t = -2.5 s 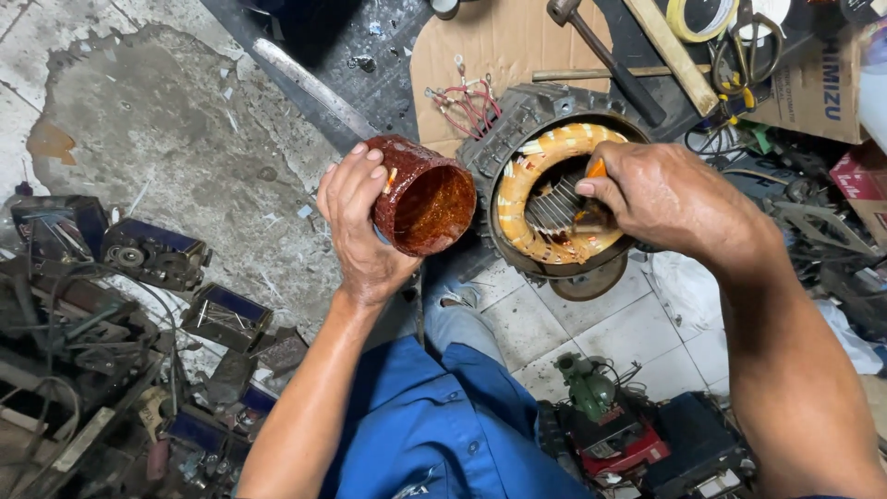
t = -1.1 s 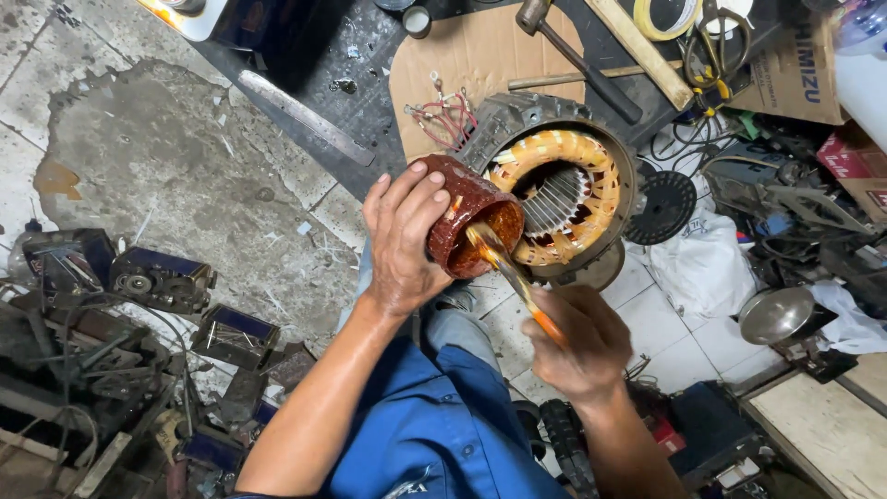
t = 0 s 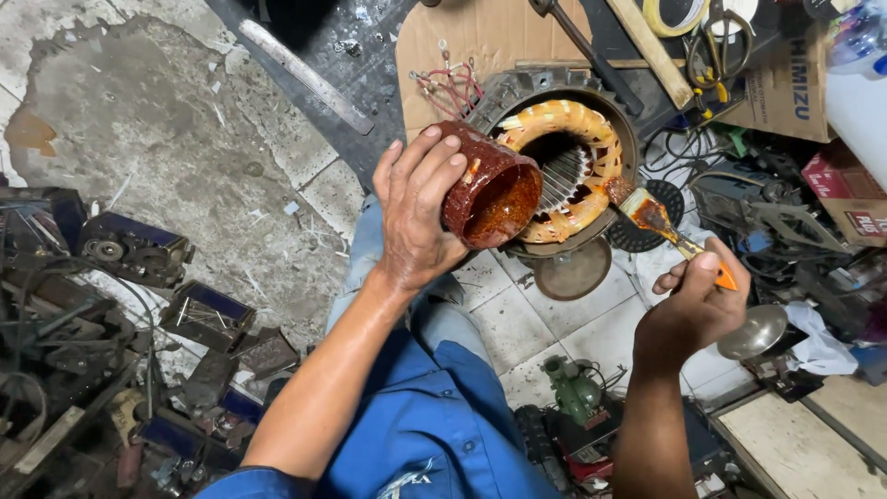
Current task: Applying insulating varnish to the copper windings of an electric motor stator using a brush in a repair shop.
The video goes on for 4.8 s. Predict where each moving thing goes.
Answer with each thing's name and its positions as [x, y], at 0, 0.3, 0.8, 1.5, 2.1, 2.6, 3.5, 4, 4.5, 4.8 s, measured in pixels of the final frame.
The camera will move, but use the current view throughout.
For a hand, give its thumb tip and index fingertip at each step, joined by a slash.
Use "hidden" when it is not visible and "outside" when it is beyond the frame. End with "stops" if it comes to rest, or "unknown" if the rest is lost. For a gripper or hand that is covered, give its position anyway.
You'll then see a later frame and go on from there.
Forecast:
red varnish-coated cup: [485, 186] [458, 183] [427, 166] [397, 151] [423, 160] [498, 197] [501, 189] [453, 199] [398, 195] [393, 195]
orange-handled paintbrush: [671, 233] [649, 242] [587, 236] [564, 193] [611, 243] [545, 252] [667, 197] [563, 211] [559, 197] [565, 183]
left hand: [505, 218]/[460, 162] [489, 217]/[431, 156] [457, 197]/[397, 136] [422, 168]/[359, 124] [457, 193]/[389, 130] [523, 227]/[475, 163] [523, 210]/[474, 156] [480, 228]/[424, 165] [429, 234]/[370, 162] [422, 236]/[360, 161]
right hand: [714, 259]/[710, 241] [666, 259]/[670, 248] [580, 251]/[585, 249] [512, 201]/[525, 200] [601, 251]/[600, 259] [539, 274]/[548, 260] [704, 216]/[701, 210] [553, 239]/[558, 229] [528, 210]/[536, 203] [530, 193]/[532, 189]

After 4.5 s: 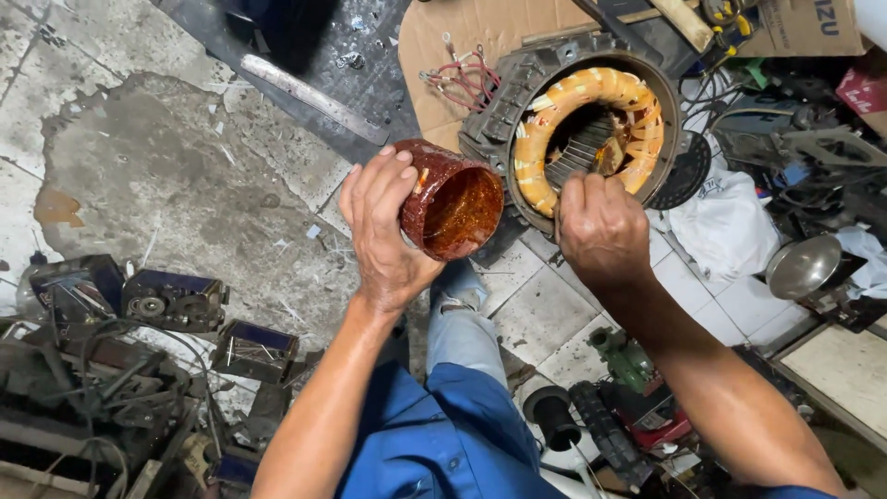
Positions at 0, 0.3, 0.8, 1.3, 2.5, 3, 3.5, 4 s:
red varnish-coated cup: [446, 201] [441, 201] [458, 205] [527, 217] [515, 199] [493, 217] [487, 226] [492, 229]
orange-handled paintbrush: [604, 169] [610, 153] [620, 213] [565, 287] [694, 142] [612, 153] [614, 157] [622, 159]
left hand: [483, 234]/[414, 173] [475, 237]/[404, 173] [491, 242]/[426, 173] [540, 240]/[504, 184] [530, 223]/[484, 167] [520, 246]/[466, 184] [515, 256]/[460, 196] [518, 259]/[468, 196]
right hand: [574, 189]/[579, 180] [574, 171]/[573, 166] [610, 217]/[612, 214] [571, 318]/[579, 307] [733, 162]/[724, 151] [614, 188]/[606, 174] [609, 194]/[603, 179] [609, 185]/[612, 175]

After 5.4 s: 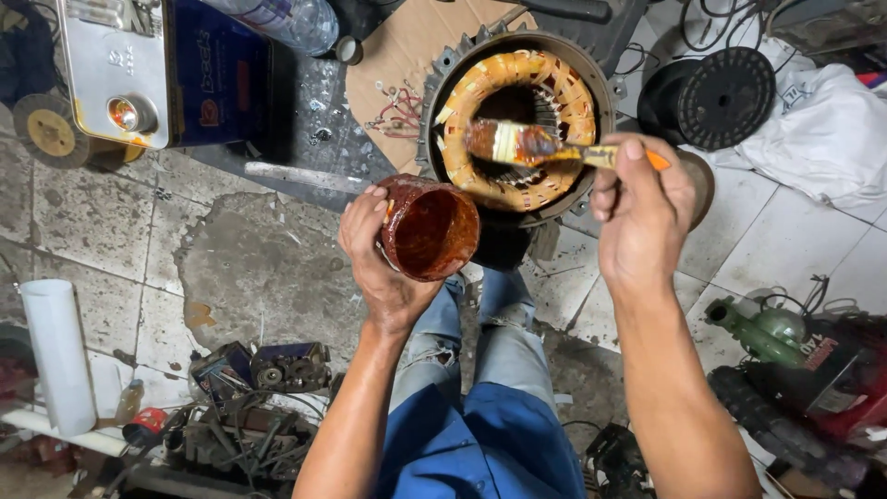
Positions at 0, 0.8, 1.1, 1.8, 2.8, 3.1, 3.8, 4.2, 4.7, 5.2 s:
red varnish-coated cup: [427, 227] [417, 232] [417, 237] [430, 242] [445, 238] [428, 226] [407, 240] [404, 237] [408, 222] [426, 212]
orange-handled paintbrush: [565, 150] [550, 134] [535, 149] [531, 153] [480, 256] [537, 227] [534, 153] [543, 141] [541, 142] [479, 243]
left hand: [466, 247]/[383, 208] [459, 254]/[373, 215] [462, 262]/[372, 221] [471, 263]/[385, 224] [476, 256]/[406, 218] [469, 242]/[384, 204] [451, 261]/[363, 220] [441, 262]/[360, 220] [445, 247]/[364, 205] [468, 252]/[382, 199]
right hand: [632, 143]/[612, 135] [584, 141]/[565, 140] [562, 155]/[546, 152] [558, 147]/[540, 150] [479, 258]/[476, 244] [598, 239]/[578, 231] [570, 165]/[554, 159] [571, 119]/[558, 135] [561, 113]/[560, 146] [508, 271]/[499, 237]

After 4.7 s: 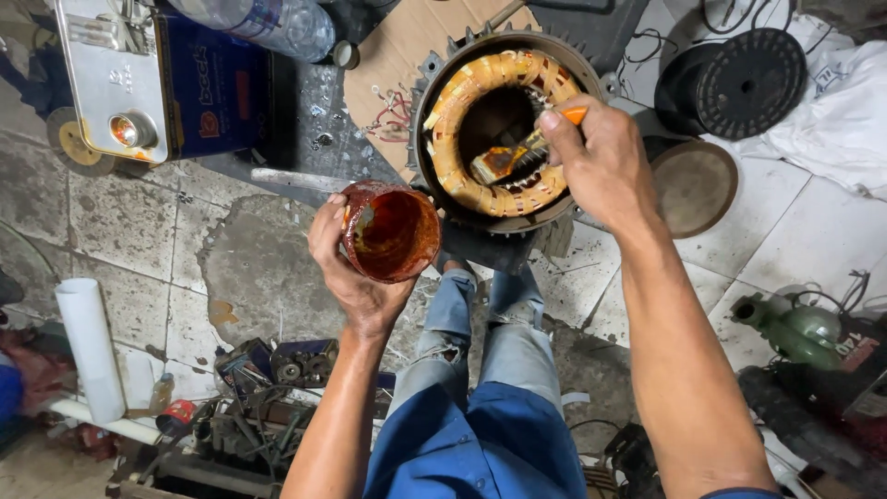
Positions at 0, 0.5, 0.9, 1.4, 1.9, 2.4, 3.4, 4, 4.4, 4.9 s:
red varnish-coated cup: [389, 231] [404, 223] [402, 223] [362, 225] [327, 214] [202, 152] [184, 94] [197, 107] [174, 90] [210, 103]
orange-handled paintbrush: [528, 144] [452, 255] [431, 248] [394, 220] [351, 207] [229, 147] [211, 114] [226, 131] [206, 116] [240, 126]
small mallet with black grip: hidden outside outside outside outside [611, 216] [457, 197] [434, 188] [429, 178] [440, 199]
left hand: [429, 256]/[344, 216] [447, 261]/[359, 210] [445, 254]/[357, 216] [406, 216]/[304, 221] [392, 232]/[267, 210] [209, 191]/[143, 115] [225, 157]/[145, 16] [237, 175]/[171, 31] [211, 159]/[140, 6] [245, 152]/[185, 32]
right hand: [546, 114]/[549, 148] [480, 284]/[473, 249] [446, 333]/[439, 239] [557, 5]/outside outside [571, 280]/[557, 262] [402, 239]/[446, 226] [385, 220]/[436, 211] [391, 215]/[427, 200] [396, 234]/[434, 223]

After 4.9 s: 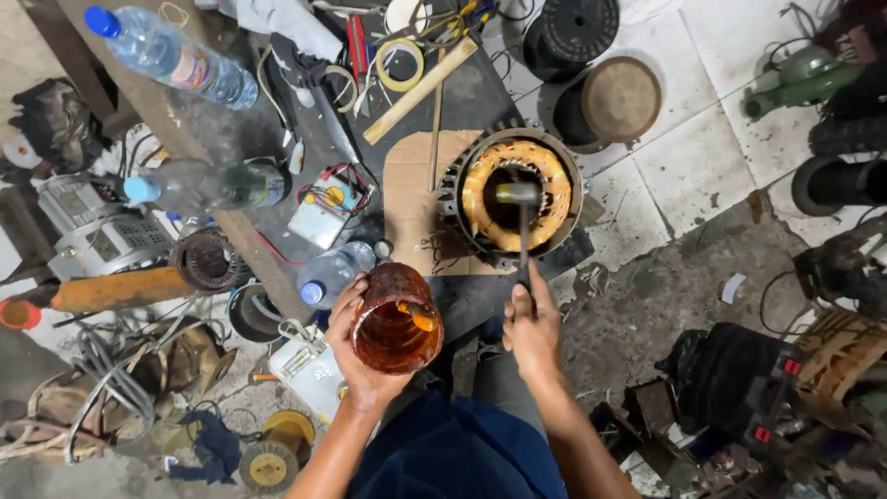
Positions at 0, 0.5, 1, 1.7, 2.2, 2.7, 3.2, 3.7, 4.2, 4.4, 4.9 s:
red varnish-coated cup: [395, 320] [400, 315] [404, 318] [419, 323] [426, 321] [435, 311] [459, 261] [488, 251] [579, 269] [586, 264] [574, 255]
orange-handled paintbrush: [414, 316] [419, 311] [422, 313] [438, 318] [445, 315] [454, 302] [468, 247] [494, 229] [612, 275] [606, 226] [483, 130]
small mallet with black grip: [524, 249] [514, 253] [525, 249] [513, 248] [528, 249] [592, 194] [483, 90] [444, 124] stops
left hand: [425, 327]/[363, 302] [434, 323]/[367, 294] [442, 340]/[368, 299] [455, 339]/[385, 306] [462, 338]/[392, 304] [472, 323]/[401, 297] [487, 265]/[420, 274] [521, 242]/[459, 262] [606, 262]/[549, 279] [615, 249]/[556, 277] [591, 225]/[559, 290]
right hand: [522, 290]/[530, 266] [508, 300]/[519, 275] [519, 295]/[528, 271] [517, 282]/[520, 261] [526, 290]/[530, 267] [605, 248]/[591, 234] [522, 95]/[502, 84] [538, 183]/[495, 143] [597, 277]/[590, 282] [600, 227]/[591, 225] [480, 109]/[486, 113]

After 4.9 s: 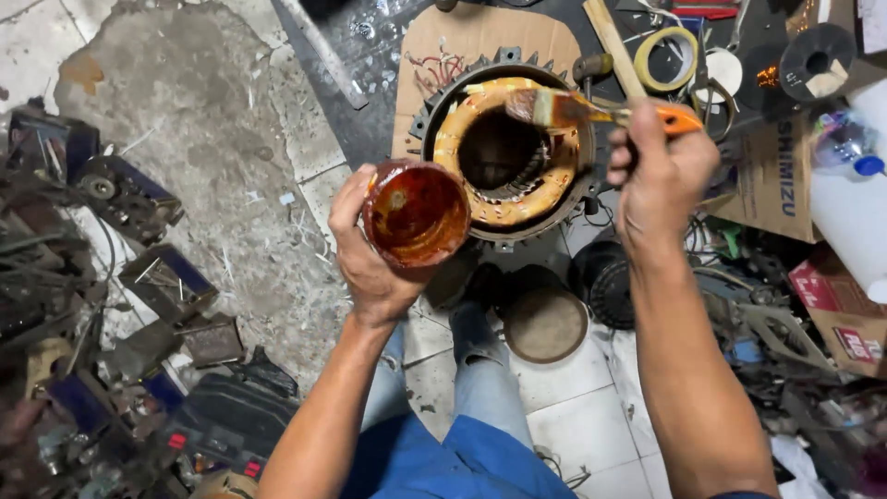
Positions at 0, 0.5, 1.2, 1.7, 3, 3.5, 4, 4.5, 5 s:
red varnish-coated cup: [414, 213] [431, 278] [444, 289] [445, 289] [442, 271] [428, 272] [438, 279] [440, 282] [439, 269]
orange-handled paintbrush: [601, 112] [582, 117] [524, 152] [523, 159] [508, 271] [534, 103] [544, 145] [534, 152] [524, 168]
left hand: [452, 242]/[365, 184] [466, 298]/[389, 258] [487, 310]/[399, 272] [488, 305]/[401, 273] [483, 308]/[410, 245] [466, 285]/[382, 255] [480, 287]/[396, 267] [481, 287]/[395, 271] [480, 274]/[395, 260]
right hand: [636, 103]/[624, 119] [595, 126]/[597, 109] [534, 175]/[525, 165] [513, 198]/[516, 183] [545, 258]/[525, 253] [567, 86]/[562, 82] [573, 141]/[566, 142] [563, 146]/[550, 151] [545, 155]/[536, 158]

